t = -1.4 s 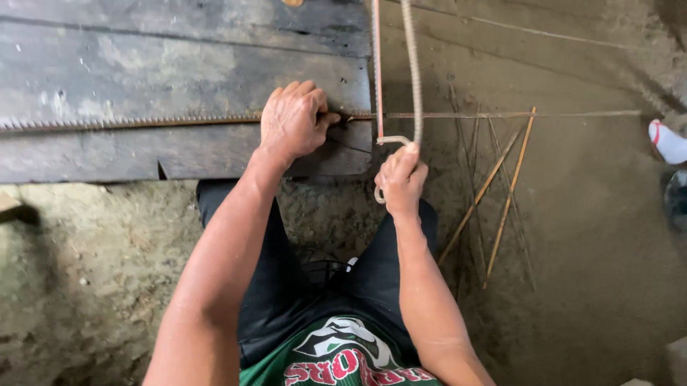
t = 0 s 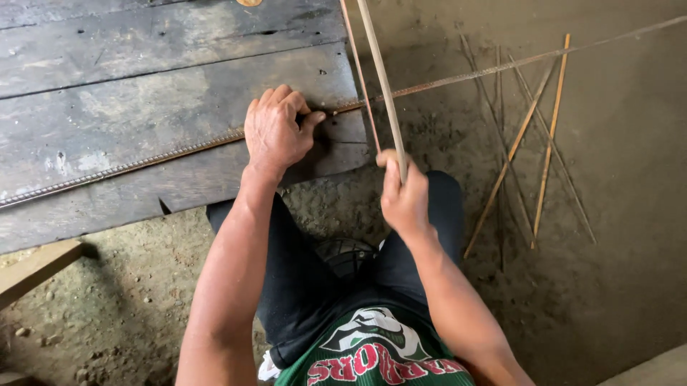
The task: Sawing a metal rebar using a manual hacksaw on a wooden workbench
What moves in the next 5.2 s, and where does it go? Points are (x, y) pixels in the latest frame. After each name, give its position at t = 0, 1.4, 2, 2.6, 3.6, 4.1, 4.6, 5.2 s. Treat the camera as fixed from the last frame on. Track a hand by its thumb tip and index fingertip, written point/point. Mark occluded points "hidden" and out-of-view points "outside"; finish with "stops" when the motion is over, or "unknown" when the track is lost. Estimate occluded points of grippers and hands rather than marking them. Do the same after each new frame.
hacksaw with bent rebar frame: (383, 80) (394, 101) (391, 100) (392, 104) (387, 52) (385, 99) (398, 133) (408, 147)
left hand: (319, 122)/(303, 121) (325, 121)/(313, 108) (325, 118)/(317, 111) (325, 120)/(321, 112) (328, 122)/(322, 115) (324, 124)/(321, 117) (325, 123)/(322, 114) (329, 124)/(328, 116)
right hand: (396, 169)/(381, 169) (403, 186)/(390, 188) (403, 193)/(388, 196) (399, 199)/(385, 194) (394, 142)/(378, 147) (392, 187)/(383, 189) (404, 220)/(390, 214) (410, 238)/(397, 237)

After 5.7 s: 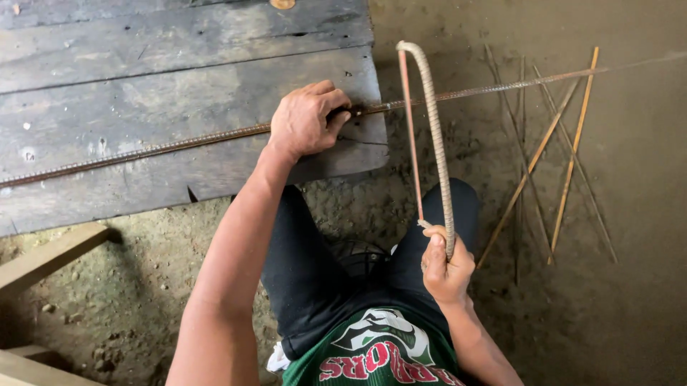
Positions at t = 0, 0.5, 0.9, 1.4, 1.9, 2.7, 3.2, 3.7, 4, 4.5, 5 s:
hacksaw with bent rebar frame: (437, 145) (434, 150) (421, 153) (420, 163) (424, 161) (421, 115) (422, 131) (426, 154) (416, 79) (417, 84) (406, 70)
right hand: (437, 237)/(422, 233) (435, 242)/(421, 239) (427, 236)/(415, 234) (429, 252)/(418, 248) (425, 254)/(414, 253) (417, 189)/(405, 195) (422, 221)/(412, 223) (422, 237)/(411, 237) (409, 139)/(395, 149) (413, 168)/(399, 174) (410, 145)/(411, 164)

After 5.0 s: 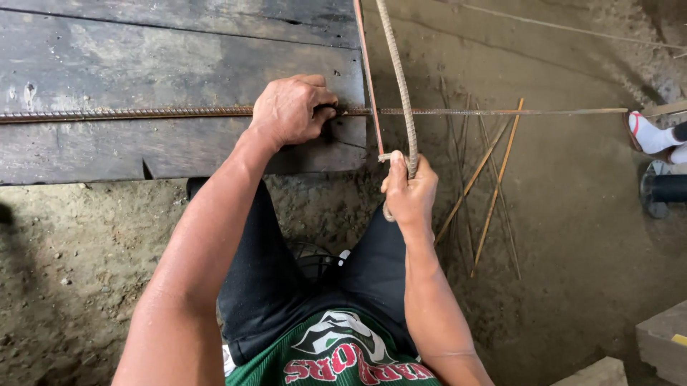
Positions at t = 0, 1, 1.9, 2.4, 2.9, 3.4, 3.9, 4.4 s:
hacksaw with bent rebar frame: (401, 84) (404, 73) (409, 152) (406, 106) (405, 73) (408, 73) (407, 122) (409, 177)
right hand: (394, 155)/(392, 172) (392, 150)/(376, 161) (400, 235)/(395, 256) (399, 189)/(383, 217) (396, 153)/(391, 169) (396, 164)/(384, 179) (395, 207)/(384, 224) (400, 247)/(384, 283)

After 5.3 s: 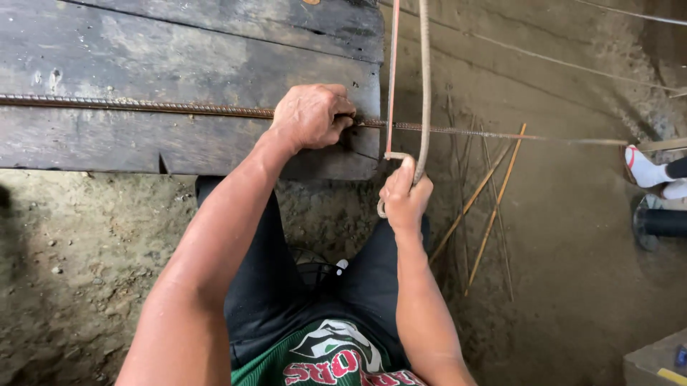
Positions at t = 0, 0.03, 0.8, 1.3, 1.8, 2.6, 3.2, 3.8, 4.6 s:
hacksaw with bent rebar frame: (426, 80) (425, 83) (421, 130) (424, 97) (431, 84) (419, 152) (422, 120) (426, 130) (419, 182)
right hand: (408, 163)/(387, 200) (406, 164)/(385, 201) (403, 212)/(382, 237) (397, 179)/(381, 213) (416, 158)/(394, 193) (424, 241)/(395, 267) (412, 205)/(401, 228) (429, 219)/(400, 244) (421, 266)/(399, 289)

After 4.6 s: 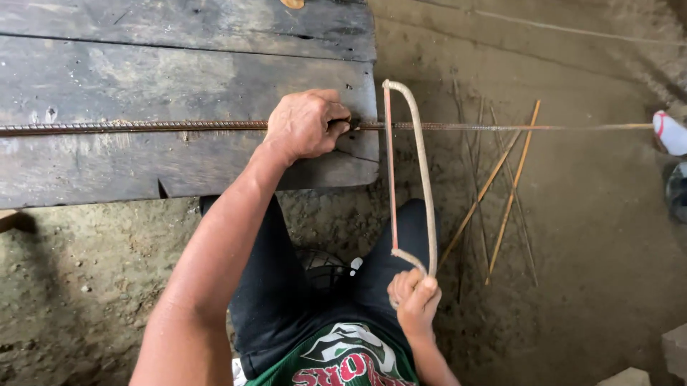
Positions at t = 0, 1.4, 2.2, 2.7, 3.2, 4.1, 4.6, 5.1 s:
hacksaw with bent rebar frame: (425, 180) (421, 115) (406, 95) (421, 77) (423, 123) (405, 118) (405, 170) (435, 118)
right hand: (432, 268)/(412, 292) (427, 207)/(412, 216) (405, 204)/(393, 199) (420, 177)/(400, 191) (431, 223)/(414, 235) (411, 226)/(406, 232) (399, 272)/(392, 286) (445, 217)/(422, 232)

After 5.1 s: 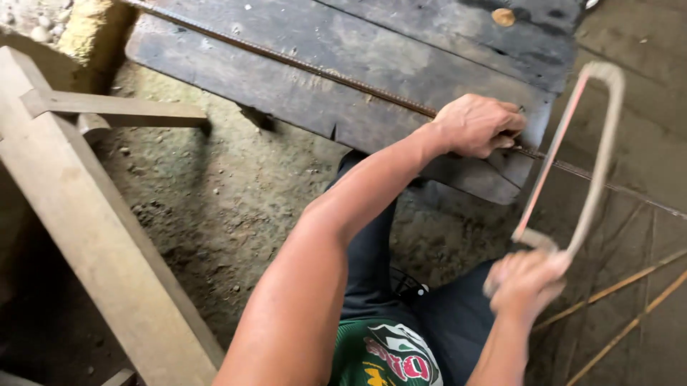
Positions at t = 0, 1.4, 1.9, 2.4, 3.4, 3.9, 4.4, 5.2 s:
hacksaw with bent rebar frame: (599, 172) (616, 113) (597, 138) (564, 234) (589, 153) (617, 123) (566, 166) (582, 148)
left hand: (510, 145)/(504, 136) (499, 143)/(495, 133) (500, 144)/(494, 136) (500, 144)/(493, 135) (498, 142)/(493, 132) (502, 143)/(497, 134) (495, 145)/(493, 135) (496, 144)/(495, 134)
right hand: (561, 276)/(524, 280) (577, 203)/(530, 229) (550, 232)/(521, 247) (534, 318)/(493, 331) (549, 245)/(509, 265) (566, 204)/(521, 226) (530, 264)/(513, 272) (531, 220)/(519, 229)

